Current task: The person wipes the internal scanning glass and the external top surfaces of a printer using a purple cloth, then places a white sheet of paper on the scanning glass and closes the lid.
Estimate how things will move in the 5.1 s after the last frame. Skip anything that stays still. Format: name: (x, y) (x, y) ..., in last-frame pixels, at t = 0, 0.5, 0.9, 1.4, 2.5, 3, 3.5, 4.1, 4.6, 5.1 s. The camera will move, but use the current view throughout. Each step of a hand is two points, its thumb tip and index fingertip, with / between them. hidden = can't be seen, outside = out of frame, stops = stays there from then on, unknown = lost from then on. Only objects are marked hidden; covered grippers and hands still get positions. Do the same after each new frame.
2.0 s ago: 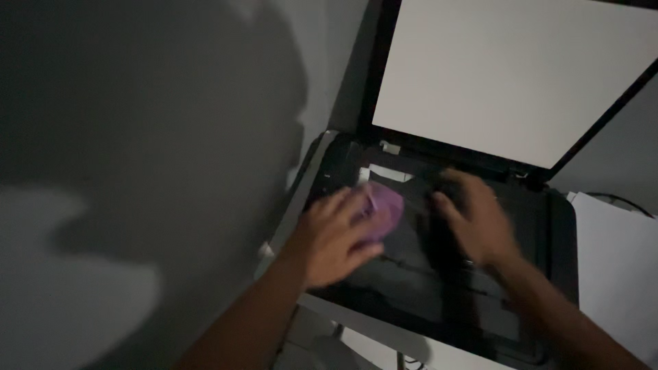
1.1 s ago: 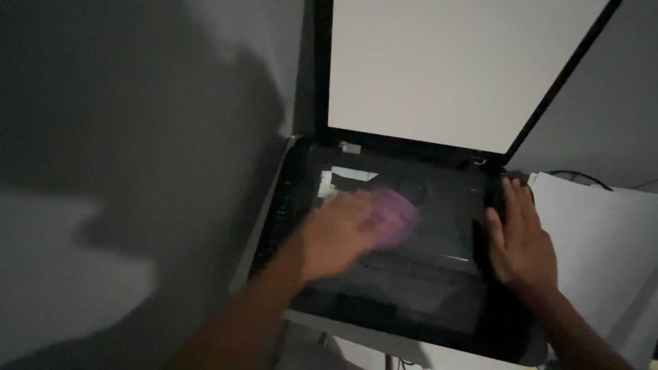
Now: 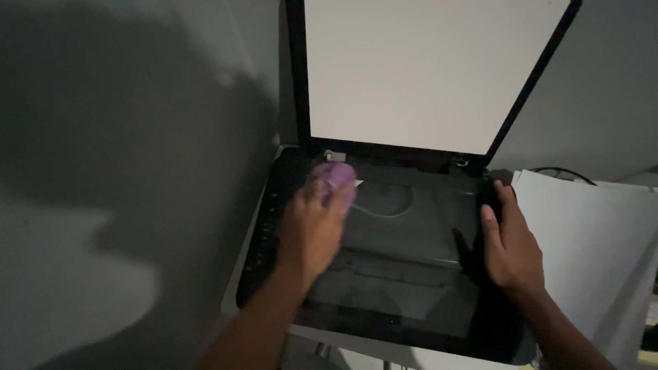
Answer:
purple cloth: (333, 187) (405, 296) (334, 186) (457, 262) (343, 237) (375, 185) (383, 190) (436, 199) (431, 199) (469, 268)
left hand: (343, 211)/(346, 181) (374, 326)/(421, 334) (346, 220)/(351, 191) (434, 288)/(470, 281) (326, 250)/(325, 236) (396, 222)/(390, 189) (409, 215)/(405, 177) (465, 231)/(472, 193) (451, 229)/(464, 189) (491, 291)/(503, 257)
right hand: (487, 209)/(504, 187) (491, 206)/(503, 182) (486, 208)/(500, 184) (500, 209)/(504, 185) (490, 208)/(500, 186) (476, 209)/(500, 182) (476, 200)/(503, 178) (497, 204)/(504, 174) (506, 224)/(514, 195) (516, 218)/(513, 190)

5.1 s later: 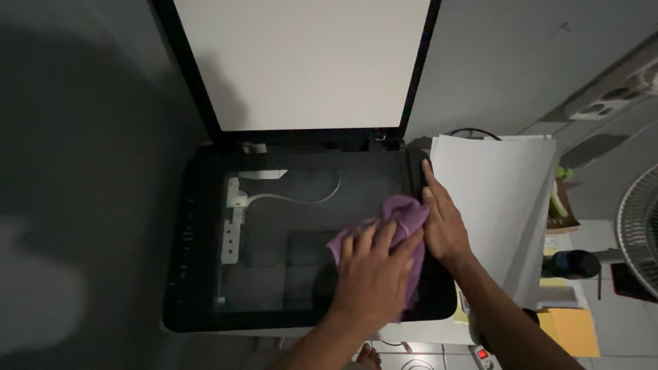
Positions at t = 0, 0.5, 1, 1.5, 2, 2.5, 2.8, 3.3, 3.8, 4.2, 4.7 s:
purple cloth: (393, 242) (403, 261) (397, 218) (400, 228) (383, 267) (306, 273) (268, 267) (336, 265) (279, 282) (242, 222) (294, 193)
left hand: (413, 260)/(421, 226) (408, 305)/(420, 237) (421, 254)/(407, 181) (426, 253)/(420, 186) (399, 320)/(410, 236) (315, 324)/(328, 246) (280, 322)/(288, 238) (374, 314)/(359, 229) (280, 327)/(300, 267) (259, 242)/(241, 189) (321, 196)/(296, 150)
right hand: (429, 187)/(427, 161) (438, 185)/(428, 163) (437, 186)/(427, 166) (434, 188)/(425, 168) (427, 192)/(426, 168) (413, 199)/(412, 177) (364, 235)/(358, 207) (364, 231)/(360, 207) (355, 241)/(356, 204) (354, 235)/(355, 198) (386, 183)/(399, 149)

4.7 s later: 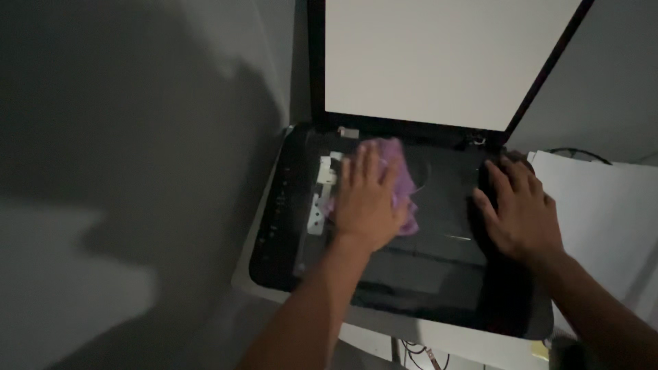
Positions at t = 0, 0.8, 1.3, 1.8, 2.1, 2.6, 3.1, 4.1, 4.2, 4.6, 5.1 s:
purple cloth: (382, 186) (367, 144) (375, 78) (343, 66) (418, 68) (383, 60) (326, 129) (334, 173) (335, 179) (362, 149) (354, 172)
left hand: (409, 195)/(393, 145) (368, 163)/(375, 120) (395, 122)/(423, 63) (336, 114)/(371, 67) (420, 118)/(446, 48) (342, 62)/(329, 20) (294, 129)/(298, 117) (288, 134)/(298, 128) (287, 135)/(299, 130) (286, 141)/(298, 137) (290, 136)/(302, 132)
right hand: (477, 193)/(495, 162) (486, 130)/(510, 62) (485, 130)/(501, 52) (484, 129)/(505, 54) (463, 138)/(499, 61) (408, 106)/(386, 38) (343, 145)/(321, 123) (318, 177)/(307, 151) (315, 188)/(304, 170) (335, 156)/(313, 142) (327, 183)/(302, 173)

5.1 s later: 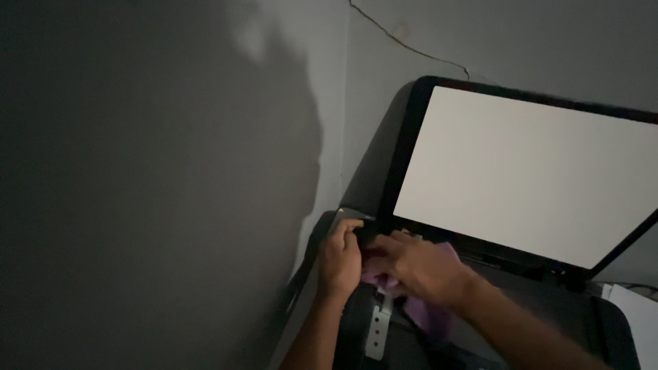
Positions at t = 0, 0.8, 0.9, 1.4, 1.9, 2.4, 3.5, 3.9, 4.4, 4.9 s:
purple cloth: (418, 289) (438, 260) (437, 266) (431, 278) (417, 302) (418, 285) (409, 265) (470, 277) (423, 281) (414, 276)
left hand: (349, 228)/(358, 222) (353, 237)/(355, 227) (355, 234)/(349, 220) (356, 237)/(361, 225) (362, 249)/(361, 225) stops
right hand: (387, 295)/(360, 275) (384, 264)/(380, 229) (389, 281)/(375, 244) (395, 286)/(385, 265) (394, 273)/(371, 249) (385, 275)/(378, 243) (408, 282)/(378, 245) (441, 273)/(422, 257) (406, 272)/(383, 243) (383, 259)/(364, 233)

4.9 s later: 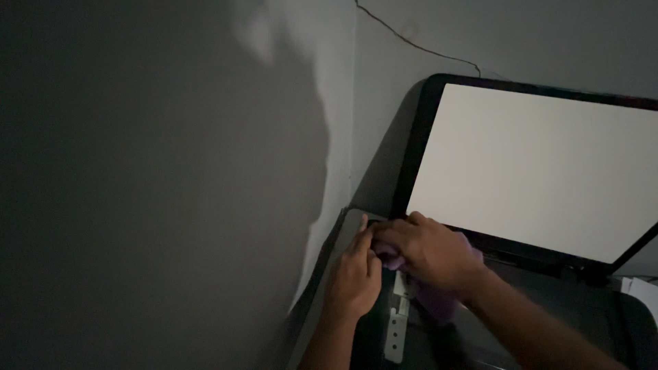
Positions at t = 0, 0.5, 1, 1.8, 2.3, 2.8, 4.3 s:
purple cloth: (427, 275) (476, 277) (555, 312) (452, 285) (504, 286) (575, 320) (530, 312)
left hand: (370, 252)/(367, 224) (371, 252)/(368, 222) (364, 257)/(359, 226) (373, 255)/(368, 227) (486, 288)/(477, 242) (583, 322)/(596, 286) (563, 321)/(571, 306)
right hand: (395, 258)/(375, 233) (467, 284)/(446, 252) (522, 289)/(510, 272) (425, 263)/(411, 228) (493, 268)/(502, 236) (617, 288)/(608, 282) (621, 305)/(605, 285)

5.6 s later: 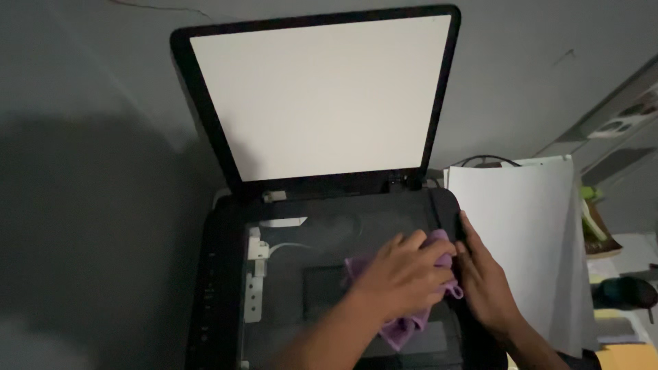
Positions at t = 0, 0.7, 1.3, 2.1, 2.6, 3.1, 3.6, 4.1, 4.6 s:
purple cloth: (406, 293) (409, 289) (423, 326) (412, 293) (412, 290) (339, 353) (355, 369) (329, 232) (297, 149)
left hand: (438, 294)/(447, 286) (433, 282)/(442, 274) (454, 355)/(461, 342) (415, 318)/(446, 308) (424, 296)/(430, 262) outside outside (326, 216)/(311, 185) (269, 147)/(248, 109)
right hand: (460, 248)/(465, 218) (471, 247)/(465, 214) (469, 244)/(460, 210) (469, 244)/(458, 214) (466, 246)/(460, 216) (449, 249)/(460, 219) (432, 244)/(444, 213) (361, 206)/(366, 177) (307, 162)/(328, 110)

